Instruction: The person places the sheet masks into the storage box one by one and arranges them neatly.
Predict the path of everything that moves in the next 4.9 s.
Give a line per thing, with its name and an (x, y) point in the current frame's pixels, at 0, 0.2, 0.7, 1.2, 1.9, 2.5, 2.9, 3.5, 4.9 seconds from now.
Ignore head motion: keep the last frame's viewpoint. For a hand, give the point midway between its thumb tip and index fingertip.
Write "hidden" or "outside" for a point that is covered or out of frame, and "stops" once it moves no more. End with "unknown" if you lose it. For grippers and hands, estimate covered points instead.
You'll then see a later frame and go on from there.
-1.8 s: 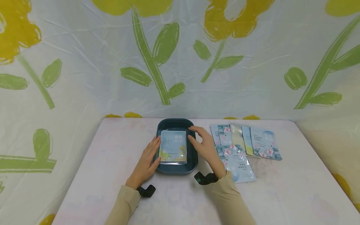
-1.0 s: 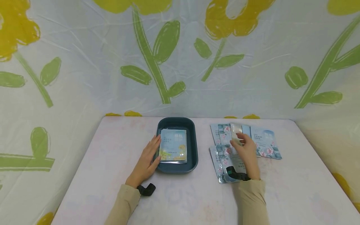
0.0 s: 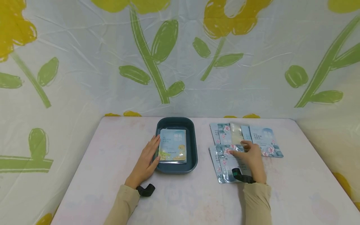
blue sheet mask with pink flowers: (233, 163) (235, 163) (234, 164) (232, 161) (225, 155) (225, 146) (216, 138) (182, 135) (172, 146)
right hand: (243, 147) (246, 148) (246, 151) (246, 144) (239, 143) (240, 136) (230, 126) (195, 124) (177, 149)

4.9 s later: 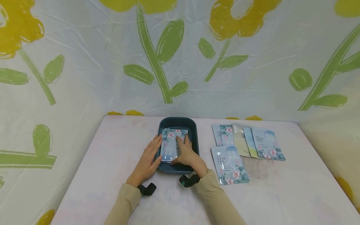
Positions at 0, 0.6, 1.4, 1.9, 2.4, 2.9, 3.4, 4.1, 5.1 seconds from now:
blue sheet mask with pink flowers: (229, 164) (229, 164) (229, 164) (229, 164) (229, 164) (230, 165) (230, 166) (230, 165) (228, 153)
right hand: (179, 149) (178, 148) (194, 133) (222, 132) (236, 149) (238, 155) (241, 156) (244, 152) (244, 139)

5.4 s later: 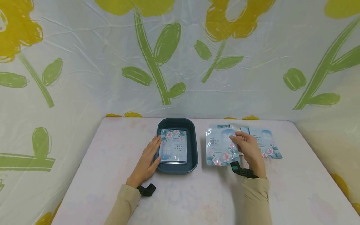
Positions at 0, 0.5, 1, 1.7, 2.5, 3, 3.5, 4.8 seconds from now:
blue sheet mask with pink flowers: (222, 147) (210, 140) (190, 138) (172, 143) (173, 145) stops
right hand: (238, 135) (227, 127) (206, 123) (190, 129) (186, 135) unknown

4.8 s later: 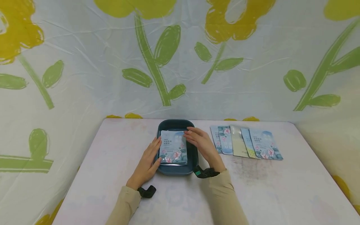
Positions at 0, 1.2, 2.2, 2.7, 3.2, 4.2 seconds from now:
right hand: (194, 130) (257, 129) (267, 142) (270, 145) (276, 148) (281, 154)

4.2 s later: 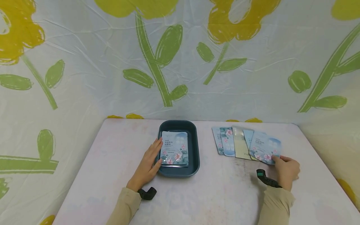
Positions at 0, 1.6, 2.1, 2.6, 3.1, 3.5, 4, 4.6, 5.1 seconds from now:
blue sheet mask with pink flowers: (265, 148) hidden (254, 142) (248, 139) (241, 138) (235, 136) (228, 136) (212, 135) (195, 137)

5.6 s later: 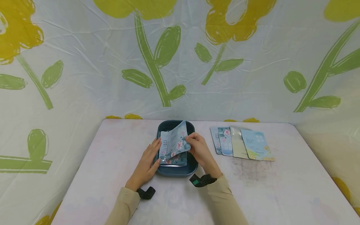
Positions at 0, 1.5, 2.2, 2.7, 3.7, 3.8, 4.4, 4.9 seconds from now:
blue sheet mask with pink flowers: (178, 140) (173, 146) stops
right hand: (192, 138) (185, 141) (217, 130) (253, 129) (264, 146) (265, 146) (273, 148) (274, 146)

